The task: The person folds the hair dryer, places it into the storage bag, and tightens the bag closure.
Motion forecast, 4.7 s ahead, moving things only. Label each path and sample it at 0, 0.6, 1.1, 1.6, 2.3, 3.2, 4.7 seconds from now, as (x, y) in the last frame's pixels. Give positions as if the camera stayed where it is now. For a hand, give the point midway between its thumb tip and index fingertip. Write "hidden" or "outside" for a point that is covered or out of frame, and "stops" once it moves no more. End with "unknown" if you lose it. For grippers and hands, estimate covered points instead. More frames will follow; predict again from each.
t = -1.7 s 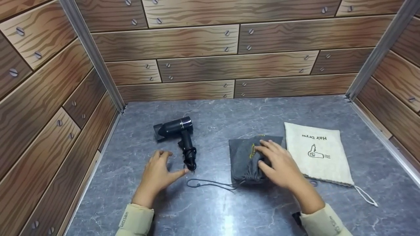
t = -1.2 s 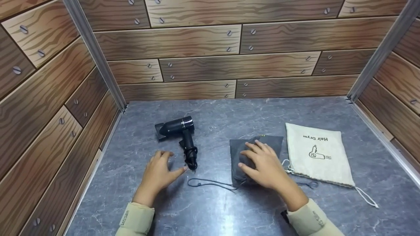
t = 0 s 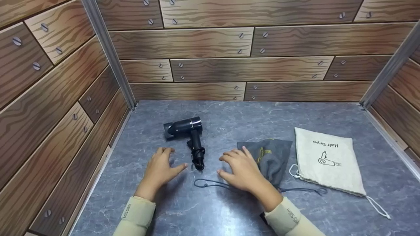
left hand: (188, 159) (188, 155) (186, 151) (188, 145) (187, 138) (192, 134) (187, 136)
right hand: (224, 167) (217, 166) (212, 162) (209, 162) (207, 157) (204, 158) (202, 160)

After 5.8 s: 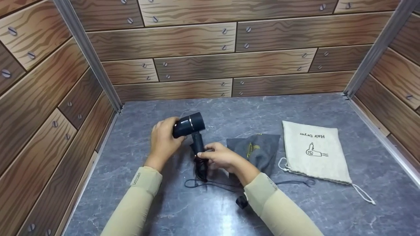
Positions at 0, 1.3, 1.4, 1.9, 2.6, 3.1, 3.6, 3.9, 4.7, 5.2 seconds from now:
black folding hair dryer: (195, 134) (208, 133) (208, 132) (210, 133) (218, 133) (226, 134) (234, 138) (239, 141) (245, 148) (249, 150)
left hand: (190, 130) (199, 128) (201, 128) (206, 132) (217, 134) (225, 136) (237, 144) (243, 148) (247, 154) (249, 156)
right hand: (205, 157) (220, 155) (222, 153) (225, 147) (233, 141) (243, 142) (251, 146) (257, 149) (263, 156) (281, 147)

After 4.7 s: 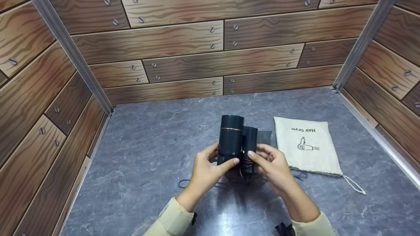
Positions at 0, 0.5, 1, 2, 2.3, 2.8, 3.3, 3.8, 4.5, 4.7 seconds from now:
black folding hair dryer: (236, 146) (240, 148) (244, 150) (243, 150) (247, 153) (267, 168) (284, 181) (289, 178) (290, 171) (289, 169)
left hand: (238, 151) (240, 153) (243, 155) (240, 156) (246, 159) (265, 171) (280, 181) (285, 177) (285, 171) (284, 170)
right hand: (254, 152) (272, 143) (294, 142) (312, 170) (309, 161) (310, 149) (307, 142) (306, 144) (304, 149) (303, 152)

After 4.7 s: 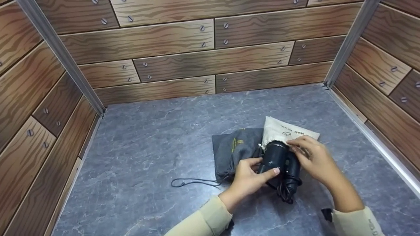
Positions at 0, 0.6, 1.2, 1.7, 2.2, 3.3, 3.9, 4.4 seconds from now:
white drawstring storage bag: (288, 136) (287, 138) (284, 137) (283, 141) (280, 143) stops
left hand: (275, 166) (278, 164) (276, 160) (277, 162) (272, 161) (270, 159) (273, 157) (269, 154)
right hand: (294, 148) (286, 154) (282, 162) (286, 168) (295, 172) (302, 172) (312, 158) (308, 163)

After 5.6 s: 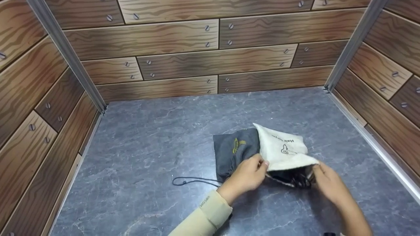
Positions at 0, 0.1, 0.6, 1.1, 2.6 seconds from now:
black folding hair dryer: (289, 176) (291, 175) (289, 171) (290, 159) hidden
left hand: (272, 168) (274, 169) (267, 175) (260, 161) (228, 166)
right hand: (316, 163) (317, 161) (314, 162) (326, 163) (360, 171)

